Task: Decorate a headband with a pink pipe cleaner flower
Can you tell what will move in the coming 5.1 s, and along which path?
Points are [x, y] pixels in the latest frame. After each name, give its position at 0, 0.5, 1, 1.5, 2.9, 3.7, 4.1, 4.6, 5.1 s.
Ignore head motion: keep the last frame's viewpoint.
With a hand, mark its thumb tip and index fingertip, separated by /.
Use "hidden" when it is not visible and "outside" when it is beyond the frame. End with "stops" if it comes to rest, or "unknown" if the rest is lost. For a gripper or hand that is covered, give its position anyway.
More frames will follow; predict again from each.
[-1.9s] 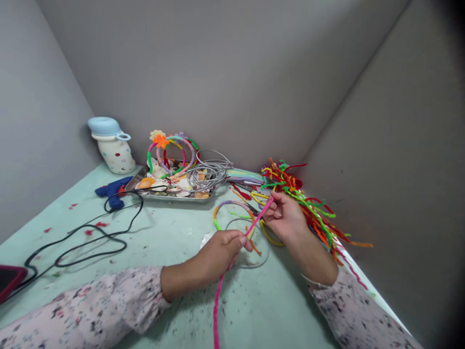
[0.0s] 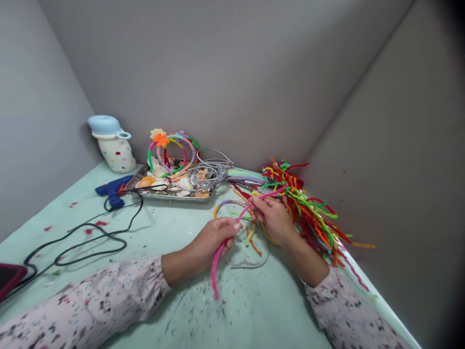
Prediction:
pink pipe cleaner: [234, 225] [252, 220] [258, 223] [269, 209] [275, 189] [266, 193] [267, 197] [238, 206] [235, 209]
left hand: [242, 223]/[242, 230] [248, 232]/[252, 244] [251, 239]/[256, 251] [250, 235]/[256, 248] [237, 217]/[240, 224] [231, 216]/[234, 213] [225, 210]/[227, 209] [220, 205]/[220, 208] [225, 207]/[223, 211]
right hand: [253, 197]/[249, 203] [269, 186]/[269, 195] [278, 181]/[278, 191] [286, 180]/[285, 188] [297, 174]/[283, 184] [245, 214]/[240, 209] [244, 214]/[240, 209] [243, 213]/[239, 208] [240, 217]/[237, 213]

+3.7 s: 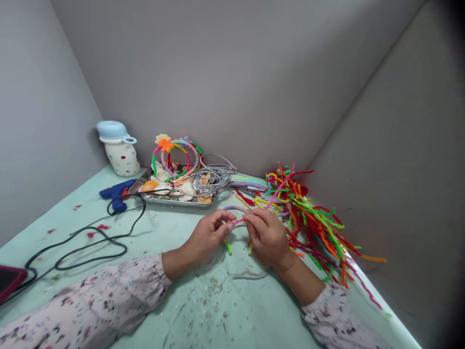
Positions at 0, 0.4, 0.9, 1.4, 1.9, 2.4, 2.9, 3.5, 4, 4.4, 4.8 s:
pink pipe cleaner: [270, 202] [272, 206] [242, 214] [239, 217] [237, 216] [239, 216] [238, 219] [238, 223] [235, 220] stops
left hand: [234, 225]/[237, 222] [228, 217]/[230, 216] [223, 213]/[223, 215] [228, 215]/[225, 218] [234, 220]/[232, 221] [238, 225]/[234, 224] [239, 227]/[235, 226] [239, 225]/[238, 224] stops

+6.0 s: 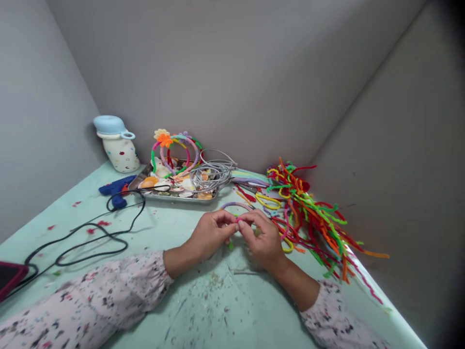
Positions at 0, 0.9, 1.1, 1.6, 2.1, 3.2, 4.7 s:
pink pipe cleaner: [238, 220] [240, 226] [241, 229] [238, 233] [239, 238] [242, 244] [243, 244]
right hand: [241, 223]/[238, 223] [244, 218]/[240, 221] [244, 218]/[240, 219] [243, 225]/[235, 219] [241, 225]/[235, 220] [243, 226]/[242, 229] [242, 228]/[244, 236]

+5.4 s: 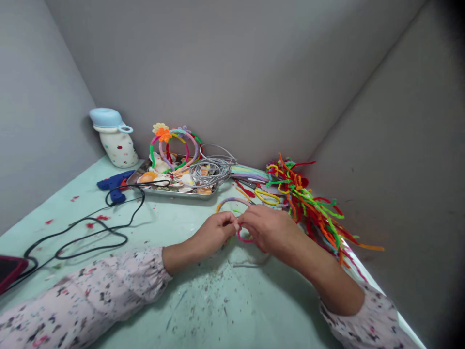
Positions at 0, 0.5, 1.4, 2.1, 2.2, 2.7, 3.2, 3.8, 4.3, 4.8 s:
pink pipe cleaner: [243, 239] [244, 237] [243, 235] [239, 225] [239, 225] [237, 213] [237, 216] [237, 220] [240, 219] [240, 217]
left hand: [239, 227]/[236, 231] [241, 223]/[238, 230] [241, 224]/[239, 230] [236, 223]/[235, 232] [235, 223]/[234, 231] [239, 216]/[237, 220] [240, 218]/[238, 220] [238, 214]/[234, 220] stops
right hand: [248, 228]/[241, 227] [245, 217]/[243, 223] [246, 221]/[241, 225] [242, 224]/[241, 226] [242, 223]/[241, 225] [239, 224]/[237, 218] [240, 227]/[240, 231] [245, 227]/[241, 227] [250, 221]/[249, 225] [247, 219]/[246, 224]

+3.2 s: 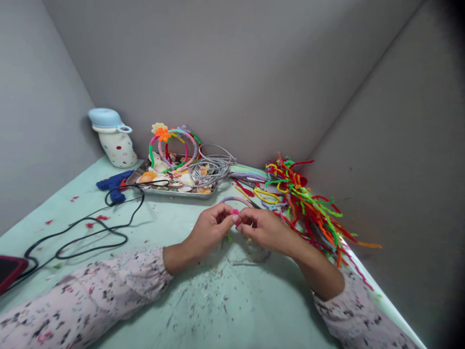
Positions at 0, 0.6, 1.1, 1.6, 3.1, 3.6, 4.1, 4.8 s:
pink pipe cleaner: [236, 215] [236, 219] [239, 218] [239, 216] [254, 251] [241, 262] [236, 265] [222, 268]
right hand: [239, 226]/[239, 230] [243, 226]/[240, 226] [248, 220]/[247, 224] [246, 218]/[245, 222] [238, 215]/[233, 212] [237, 214]/[235, 212] [238, 212]/[236, 212] [239, 215]/[238, 218]

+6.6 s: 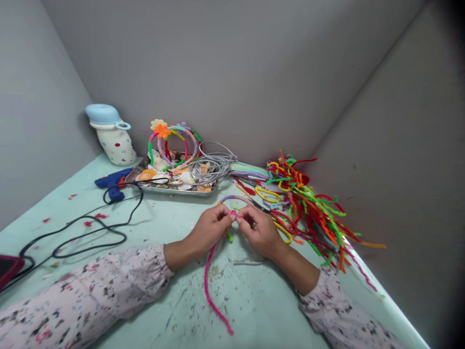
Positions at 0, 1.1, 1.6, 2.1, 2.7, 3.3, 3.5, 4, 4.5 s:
pink pipe cleaner: [207, 270] [193, 273] [190, 270] [190, 272] [193, 270] [196, 279] stops
right hand: [239, 219]/[240, 222] [239, 215]/[236, 211] [240, 219]/[236, 217] [240, 218]/[243, 224] [239, 216]/[239, 218] [239, 218]/[239, 220] [238, 215]/[237, 214] [239, 211]/[239, 219] [239, 210]/[242, 220]

